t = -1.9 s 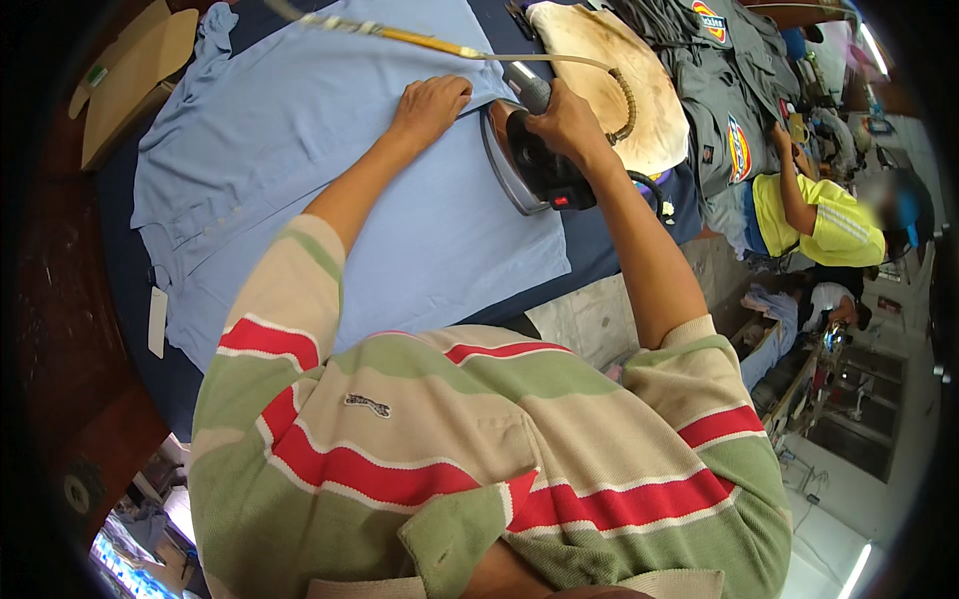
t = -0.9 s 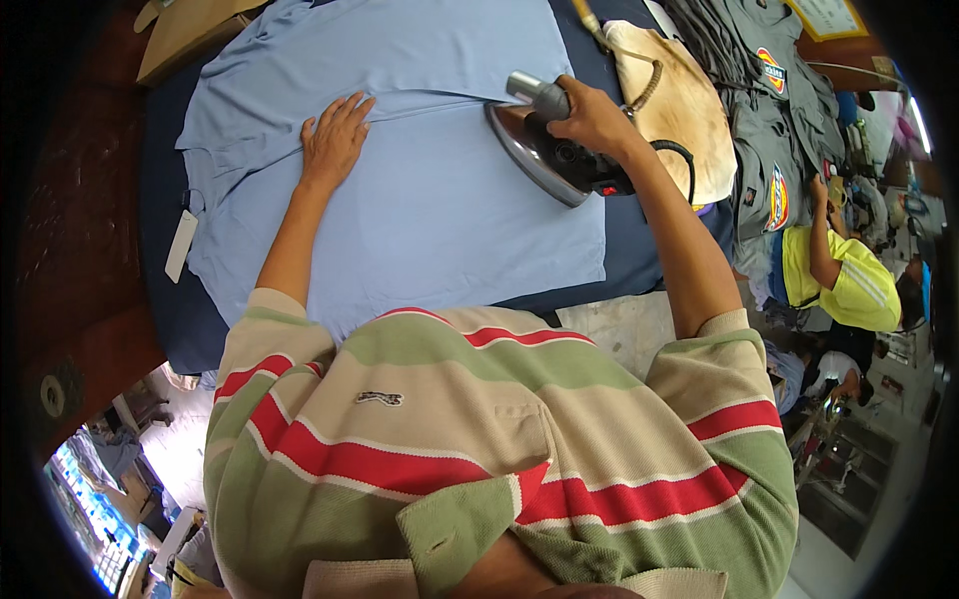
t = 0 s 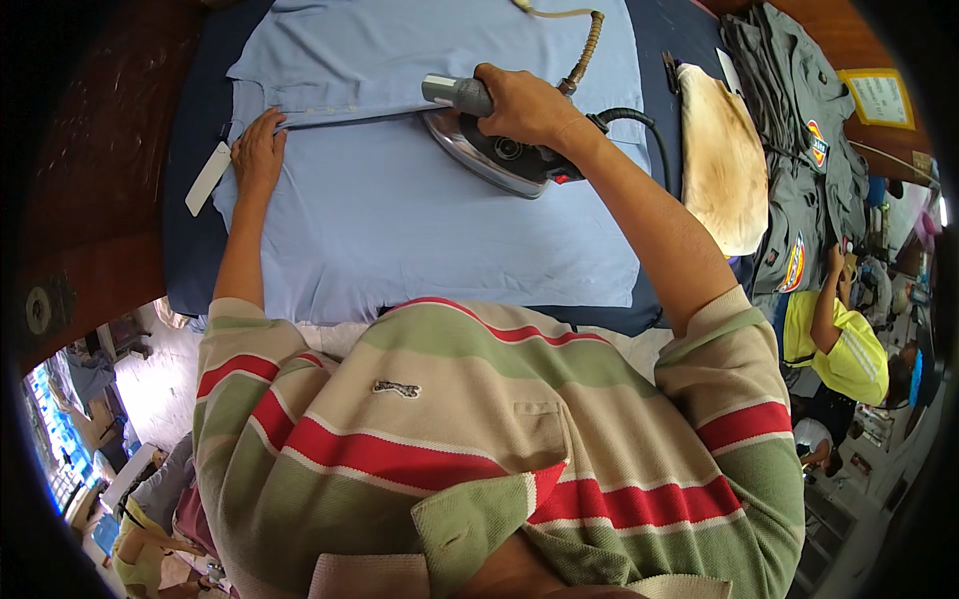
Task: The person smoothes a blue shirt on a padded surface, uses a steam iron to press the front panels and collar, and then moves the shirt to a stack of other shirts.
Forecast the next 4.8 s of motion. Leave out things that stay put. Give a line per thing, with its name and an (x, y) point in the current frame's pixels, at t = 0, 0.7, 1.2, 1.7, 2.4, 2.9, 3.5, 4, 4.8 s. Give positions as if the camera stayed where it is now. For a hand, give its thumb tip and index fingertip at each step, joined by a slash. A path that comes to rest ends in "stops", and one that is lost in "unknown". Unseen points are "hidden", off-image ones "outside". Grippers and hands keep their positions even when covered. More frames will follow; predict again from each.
steam iron: (501, 145) (541, 157) (616, 193) (638, 241) (640, 262) (639, 193) (484, 264) (472, 269) (476, 283)
light blue shirt: (420, 142) (438, 158) (435, 164) (435, 164) (435, 164) (435, 164) (444, 133) (425, 115) (439, 129)
left hand: (280, 128)/(279, 112) (271, 122)/(271, 110) (301, 124)/(296, 92) (538, 314)/(563, 297) (545, 326)/(571, 307) (583, 337)/(608, 313) (382, 309)/(360, 306) (340, 299)/(336, 294) (342, 301)/(335, 294)
right hand: (486, 122)/(482, 91) (536, 134)/(540, 99) (619, 159)/(634, 136) (645, 211)/(663, 193) (650, 237)/(669, 221) (641, 164)/(649, 140) (455, 251)/(439, 210) (451, 262)/(434, 223) (464, 274)/(438, 243)

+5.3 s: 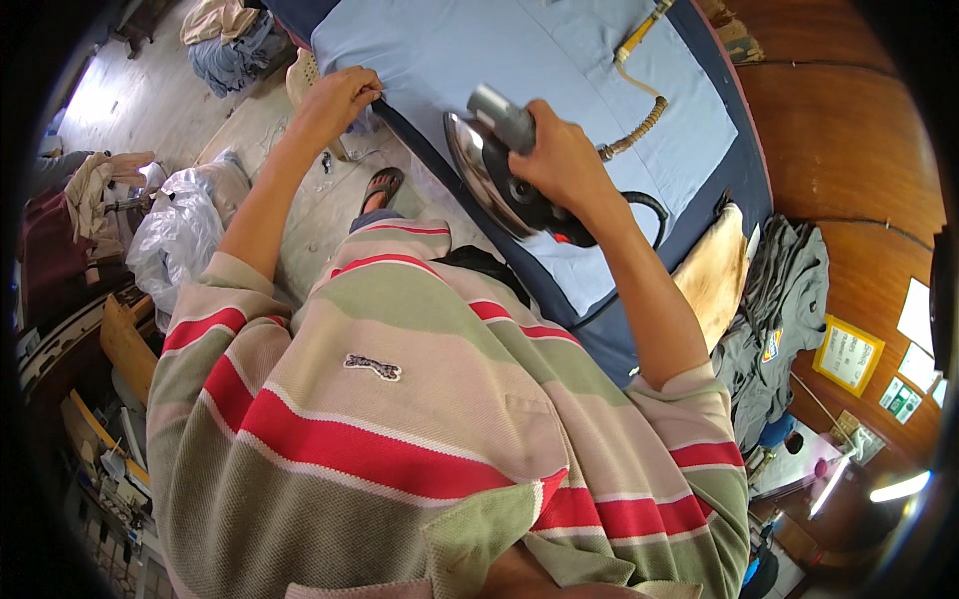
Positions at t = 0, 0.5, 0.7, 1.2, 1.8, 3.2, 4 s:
steam iron: (512, 181) (532, 57) (493, 114) (462, 119) (452, 89) (615, 199) (555, 216)
light blue shirt: (554, 82) (549, 125) (576, 90) (565, 73) (569, 79) (524, 161) (524, 161)
left hand: (376, 93)/(375, 87) (381, 95)/(380, 89) (377, 97)/(377, 91) (377, 96)/(376, 90) (376, 99)/(375, 93) (536, 333)/(568, 318) (477, 291)/(496, 289)
right hand: (516, 152)/(530, 116) (525, 12)/(549, 4) (489, 76)/(509, 48) (440, 65)/(478, 58) (461, 21)/(508, 17) (623, 176)/(622, 126) (540, 197)/(527, 137)

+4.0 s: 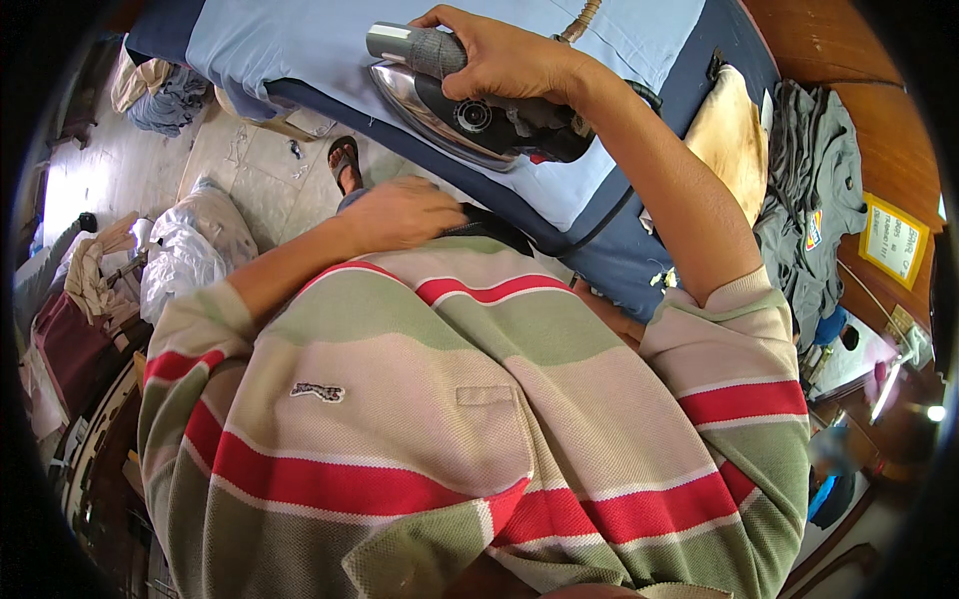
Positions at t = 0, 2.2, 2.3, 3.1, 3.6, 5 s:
steam iron: (477, 114) outside outside outside outside outside
light blue shirt: (494, 52) outside outside outside outside outside
left hand: (437, 228)/(458, 220) outside outside outside (228, 16)/(221, 25) (216, 16)/(214, 20)
right hand: (443, 98)/(414, 41) outside outside outside outside outside

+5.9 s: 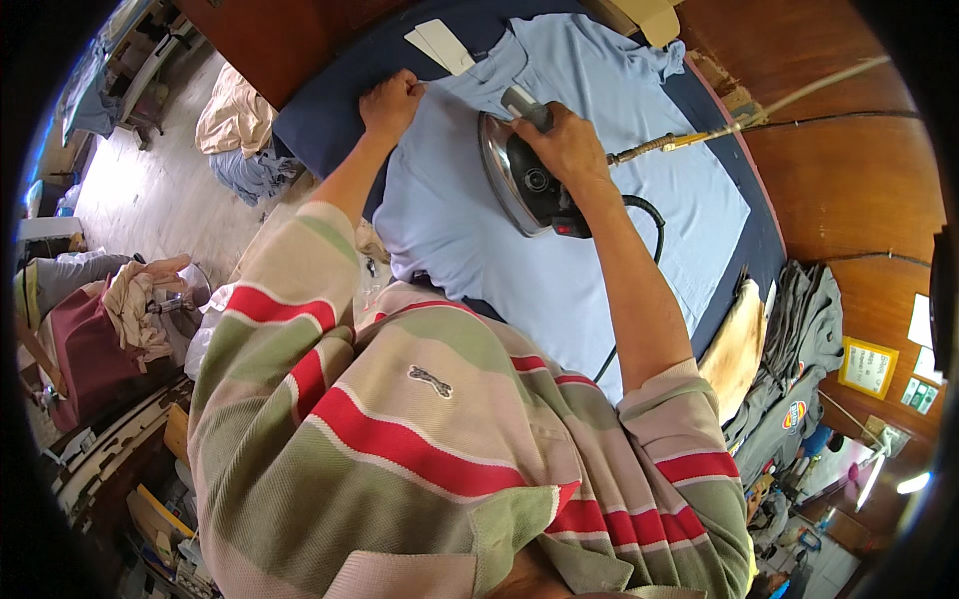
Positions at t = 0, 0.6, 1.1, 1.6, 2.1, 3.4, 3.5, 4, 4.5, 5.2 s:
steam iron: (530, 172) (495, 131) (470, 119) (470, 120) (466, 141) (479, 119) (476, 120) (518, 206) (641, 267) (656, 204)
white hang tag: (442, 46) (442, 46) (442, 46) (442, 46) (442, 46) (442, 46) (442, 46) (442, 46) (442, 46) (422, 77)
left hand: (424, 85)/(412, 84) (423, 94)/(411, 98) (406, 160)/(397, 163) (403, 156)/(394, 160) (396, 152)/(388, 148) (394, 139)/(390, 127) (394, 137)/(389, 126) (419, 94)/(413, 91) (479, 94)/(486, 81) (413, 59)/(403, 38)
right hand: (518, 120)/(547, 123) (476, 90)/(512, 94) (434, 78)/(476, 76) (445, 80)/(477, 73) (434, 104)/(472, 94) (451, 75)/(485, 68) (455, 80)/(485, 72) (512, 183)/(531, 169) (647, 238)/(661, 231) (664, 173)/(674, 169)

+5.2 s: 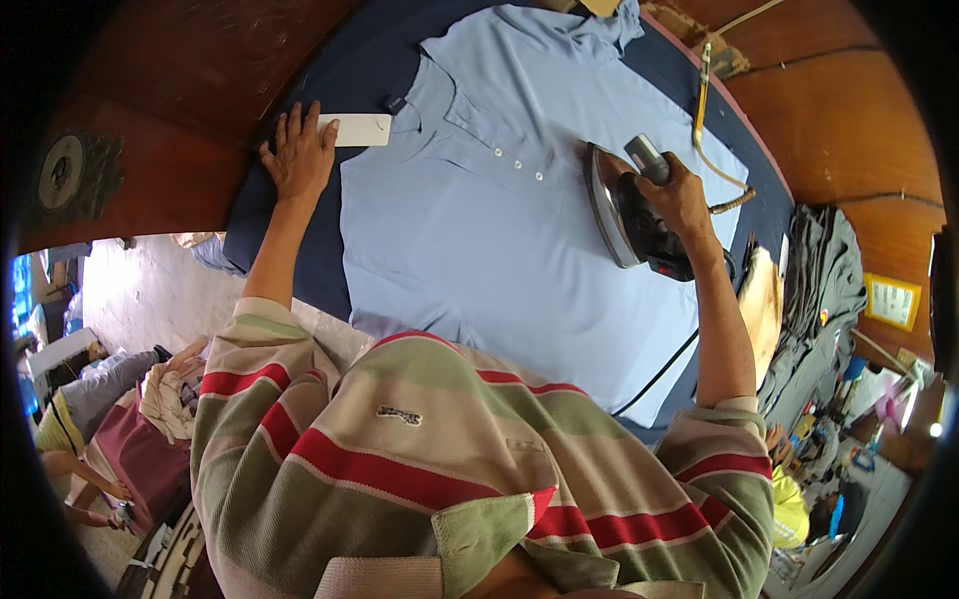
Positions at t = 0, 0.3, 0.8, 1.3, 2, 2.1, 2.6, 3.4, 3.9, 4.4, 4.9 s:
steam iron: (638, 213) (620, 156) (615, 132) (735, 323) (770, 130) (686, 76) (478, 82) (469, 97) (544, 83) (523, 80) (623, 140)
light blue shirt: (532, 217) (532, 217) (532, 217) (532, 217) (532, 217) (532, 217) (532, 217) (532, 217) (532, 217) (531, 204) (542, 194)
white hang tag: (352, 130) (332, 132) (332, 132) (332, 132) (332, 132) (332, 132) (376, 138) (343, 130) (324, 129) (335, 131) (335, 131)
left hand: (332, 123)/(314, 102) (418, 91)/(412, 73) (452, 113)/(447, 89) (453, 107)/(450, 82) (428, 103)/(421, 79) (398, 105)/(388, 81) (367, 143)/(360, 108) (356, 180)/(342, 171) (312, 150)/(318, 110) (426, 53)/(415, 45) (466, 51)/(465, 30)
right hand: (641, 177)/(652, 164) (622, 121)/(631, 104) (608, 90)/(623, 74) (760, 306)/(776, 276) (799, 96)/(801, 57) (707, 35)/outside (430, 52)/(451, 26) (462, 91)/(464, 65) (518, 54)/(536, 39) (493, 43)/(511, 30) (611, 106)/(625, 102)

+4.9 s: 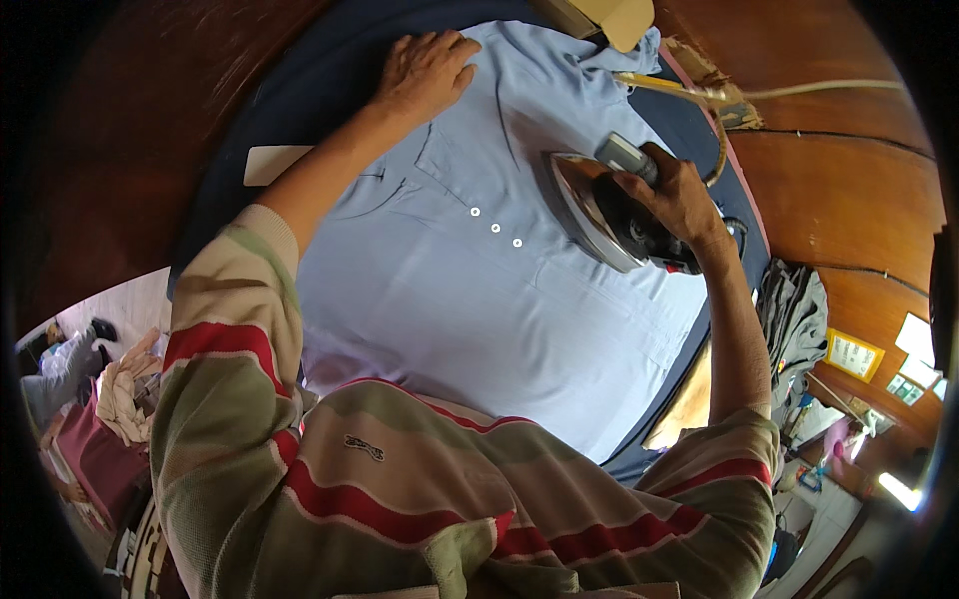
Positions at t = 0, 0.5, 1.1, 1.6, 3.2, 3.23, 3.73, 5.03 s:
steam iron: (620, 213) (648, 223) (547, 114) (515, 154) (515, 130) (516, 125) (471, 96) (501, 114)
left hand: (457, 70)/(460, 43) (466, 73)/(490, 43) (436, 52)/(423, 43) (417, 159)/(407, 146) (412, 168)/(404, 160) (412, 166)/(403, 157) (303, 216)/(285, 212) (293, 241)/(286, 241)
right hand: (617, 175)/(630, 165) (650, 189)/(657, 174) (520, 54)/(541, 44) (483, 126)/(504, 98) (481, 78)/(501, 58) (482, 72)/(502, 52) (431, 47)/(448, 19) (473, 78)/(491, 53)

